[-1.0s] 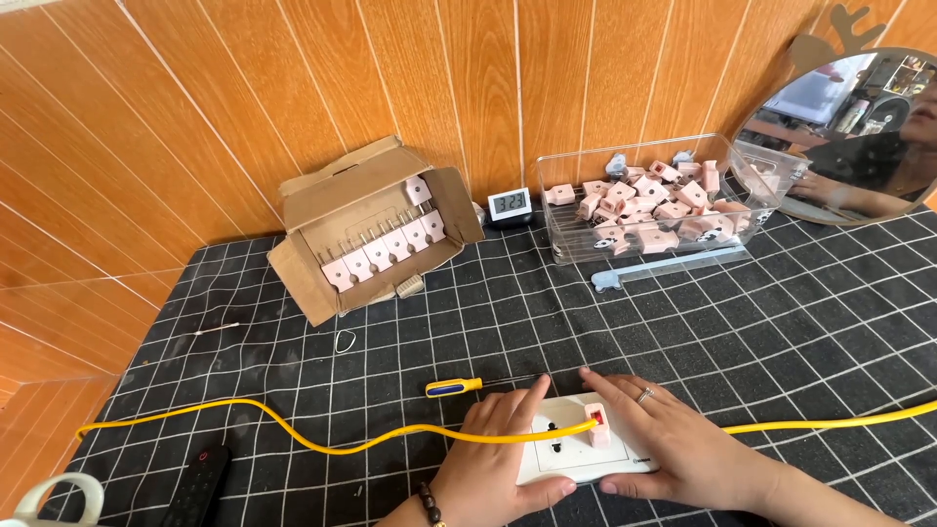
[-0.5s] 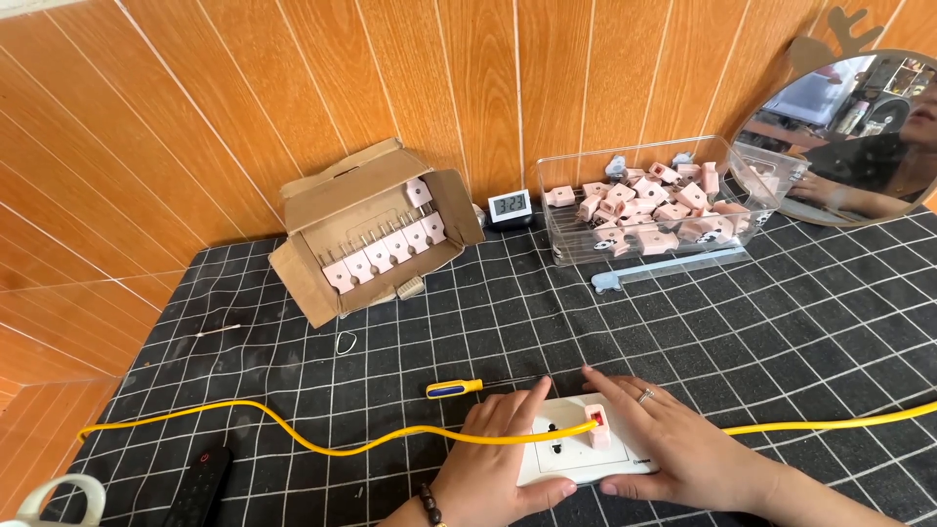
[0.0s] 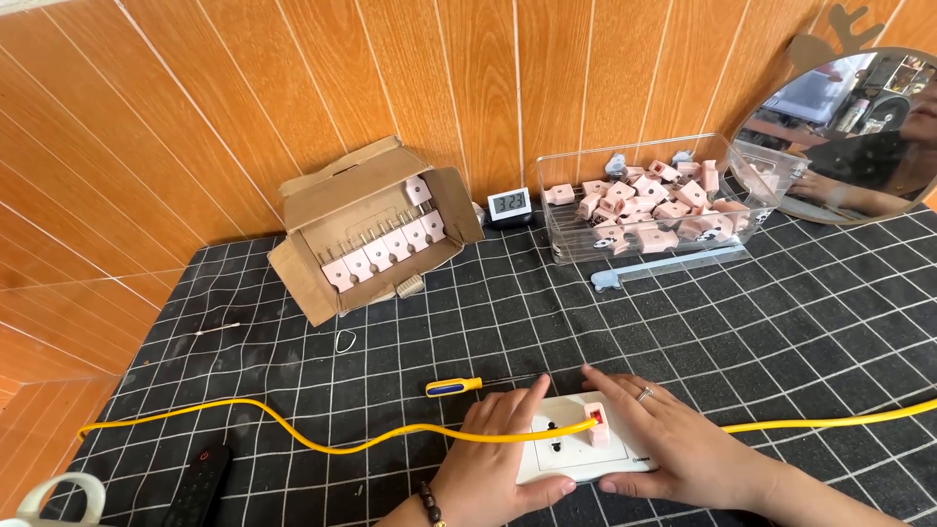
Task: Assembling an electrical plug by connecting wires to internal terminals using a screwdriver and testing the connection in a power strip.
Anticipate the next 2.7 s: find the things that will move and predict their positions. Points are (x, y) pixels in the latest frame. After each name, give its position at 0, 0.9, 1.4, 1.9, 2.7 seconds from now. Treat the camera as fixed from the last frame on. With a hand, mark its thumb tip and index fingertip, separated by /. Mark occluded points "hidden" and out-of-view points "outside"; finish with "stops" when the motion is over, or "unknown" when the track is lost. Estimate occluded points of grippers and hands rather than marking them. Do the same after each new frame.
left hand: (571, 485)/(546, 382) (569, 486)/(556, 400) (568, 485)/(555, 399) (569, 484)/(556, 401) (570, 485)/(548, 385)
right hand: (600, 490)/(587, 375) (597, 489)/(576, 397) (596, 488)/(576, 395) (596, 488)/(576, 395) (598, 488)/(584, 376)

